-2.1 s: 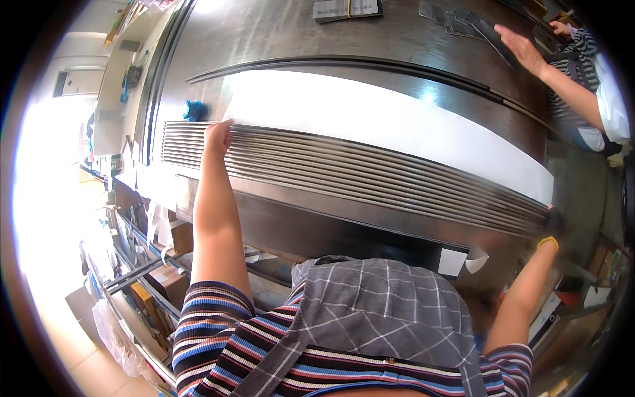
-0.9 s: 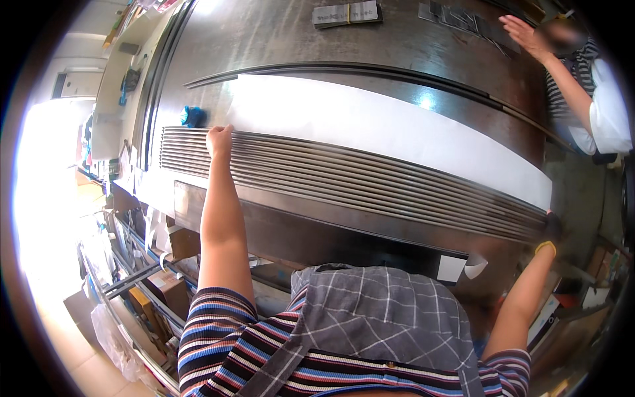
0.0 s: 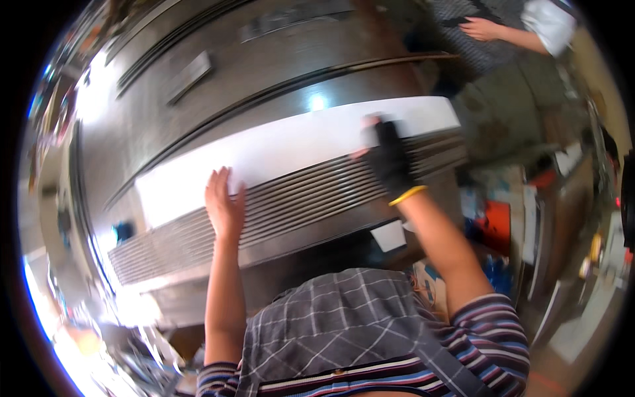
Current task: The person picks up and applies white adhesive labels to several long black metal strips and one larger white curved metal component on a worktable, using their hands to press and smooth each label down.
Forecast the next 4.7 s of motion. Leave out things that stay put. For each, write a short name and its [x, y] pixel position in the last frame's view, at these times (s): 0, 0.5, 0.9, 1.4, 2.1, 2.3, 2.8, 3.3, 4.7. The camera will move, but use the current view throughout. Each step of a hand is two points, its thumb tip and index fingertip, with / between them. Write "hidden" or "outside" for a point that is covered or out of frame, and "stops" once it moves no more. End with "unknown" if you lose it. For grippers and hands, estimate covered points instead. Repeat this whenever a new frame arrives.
long flexible sheet, white on one side and dark on the other: [293, 270] [293, 270] [293, 270] [293, 270] [282, 245] [283, 244] [287, 246] [284, 237] [270, 131]
small white square label: [389, 236] [389, 236] [389, 236] [380, 228] hidden hidden hidden [419, 204] [421, 218]
left hand: [235, 188]/[220, 173] [202, 209]/[183, 197] [328, 243]/[338, 230] [341, 218]/[347, 203] [349, 218]/[354, 216] [352, 216]/[357, 215] [350, 217]/[354, 214] [345, 211]/[351, 210] [161, 234]/[158, 223]
right hand: [370, 148]/[380, 123] [440, 154]/[452, 147] [381, 213]/[396, 194] [386, 219]/[392, 212] [371, 221]/[378, 218] [369, 222]/[377, 220] [364, 224]/[372, 222] [430, 211]/[434, 210] [407, 100]/[413, 119]

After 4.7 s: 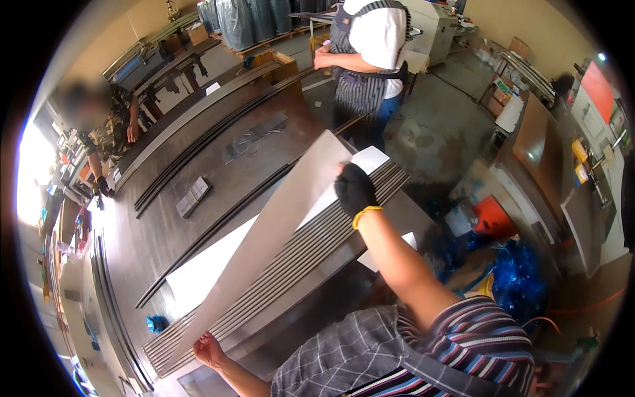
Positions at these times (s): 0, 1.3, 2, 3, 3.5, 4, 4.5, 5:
long flexible sheet, white on one side and dark on the other: [266, 236] [288, 220] [281, 228] [257, 242] [262, 241] [268, 228] stops
small white square label: [368, 260] [368, 260] [368, 260] [368, 260] [368, 260] [368, 260] [368, 260] [345, 269]
left hand: [194, 340]/[189, 331] [205, 295]/[203, 289] [204, 298]/[205, 294] [187, 325]/[185, 328] [190, 317]/[186, 322] [256, 270]/[251, 274] [334, 302]/[327, 281] [321, 303]/[313, 278]
right hand: [341, 166]/[350, 176] [396, 164]/[398, 165] [395, 164]/[397, 166] [406, 158]/[406, 163] [408, 159]/[411, 161] [352, 212]/[353, 195] [369, 264]/[373, 248] [357, 269]/[357, 255]

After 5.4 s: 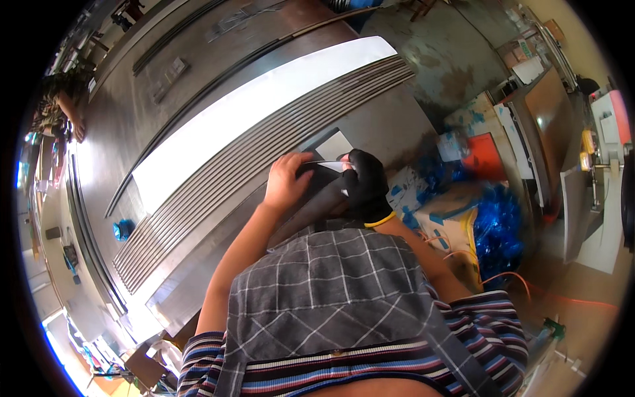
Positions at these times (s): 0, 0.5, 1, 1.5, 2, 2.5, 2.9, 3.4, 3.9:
long flexible sheet, white on one side and dark on the other: [278, 224] [286, 216] [288, 216] [277, 214] [276, 214] [257, 225] [190, 291] [176, 169] [222, 93]
small white square label: [333, 166] [355, 142] [355, 142] [348, 152] [376, 152] hidden hidden hidden [383, 166]
left hand: [307, 174]/[308, 153] [324, 163]/[328, 162] [327, 165]/[330, 163] [312, 160]/[312, 163] [304, 160]/[303, 161] [290, 163]/[295, 162] [246, 328]/[269, 298] [152, 298]/[148, 285] [142, 224]/[139, 220]
right hand: [345, 171]/[347, 160] [334, 163]/[341, 159] [335, 163]/[341, 158] [398, 134]/[407, 132] [387, 163]/[392, 158] [322, 138]/[314, 138] [169, 157]/[176, 152] outside [394, 29]/[394, 31]

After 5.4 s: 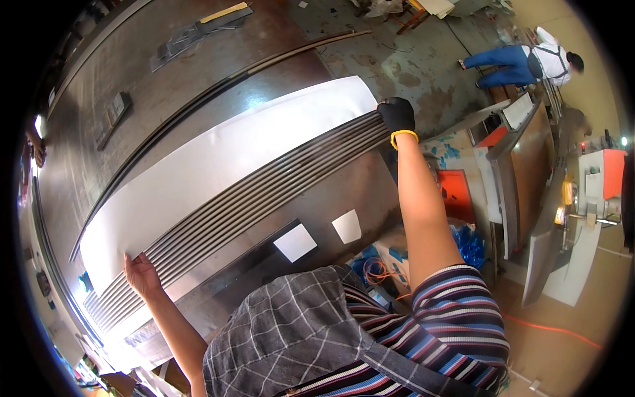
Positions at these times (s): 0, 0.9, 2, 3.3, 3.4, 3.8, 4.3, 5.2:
long flexible sheet, white on one side and dark on the other: [218, 161] [200, 170] [196, 172] [203, 170] [190, 176] stops
left hand: [129, 257]/[130, 254] [127, 251]/[127, 249] [123, 261]/[123, 264] [122, 254]/[118, 257] [145, 232]/[138, 233] [186, 247]/[181, 243] [240, 270]/[240, 259] [256, 290]/[248, 286]
right hand: [379, 106]/[384, 107] [393, 108]/[393, 110] [408, 105]/[406, 105] [408, 103]/[414, 106] [374, 103]/[378, 90] [291, 184]/[290, 161] [256, 263]/[253, 252] [263, 256]/[260, 249]

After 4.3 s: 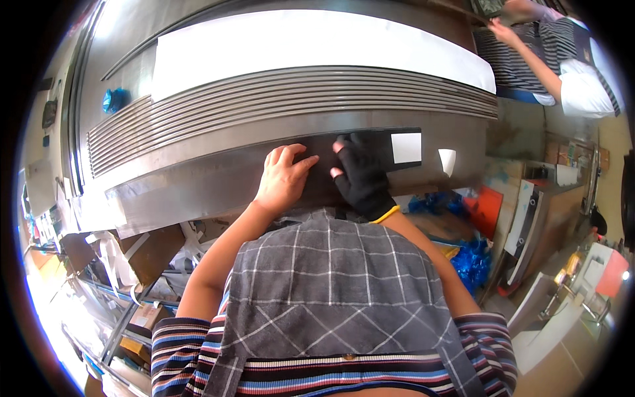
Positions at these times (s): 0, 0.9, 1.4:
left hand: [305, 173]/[315, 159] [311, 203]/[307, 195] unknown

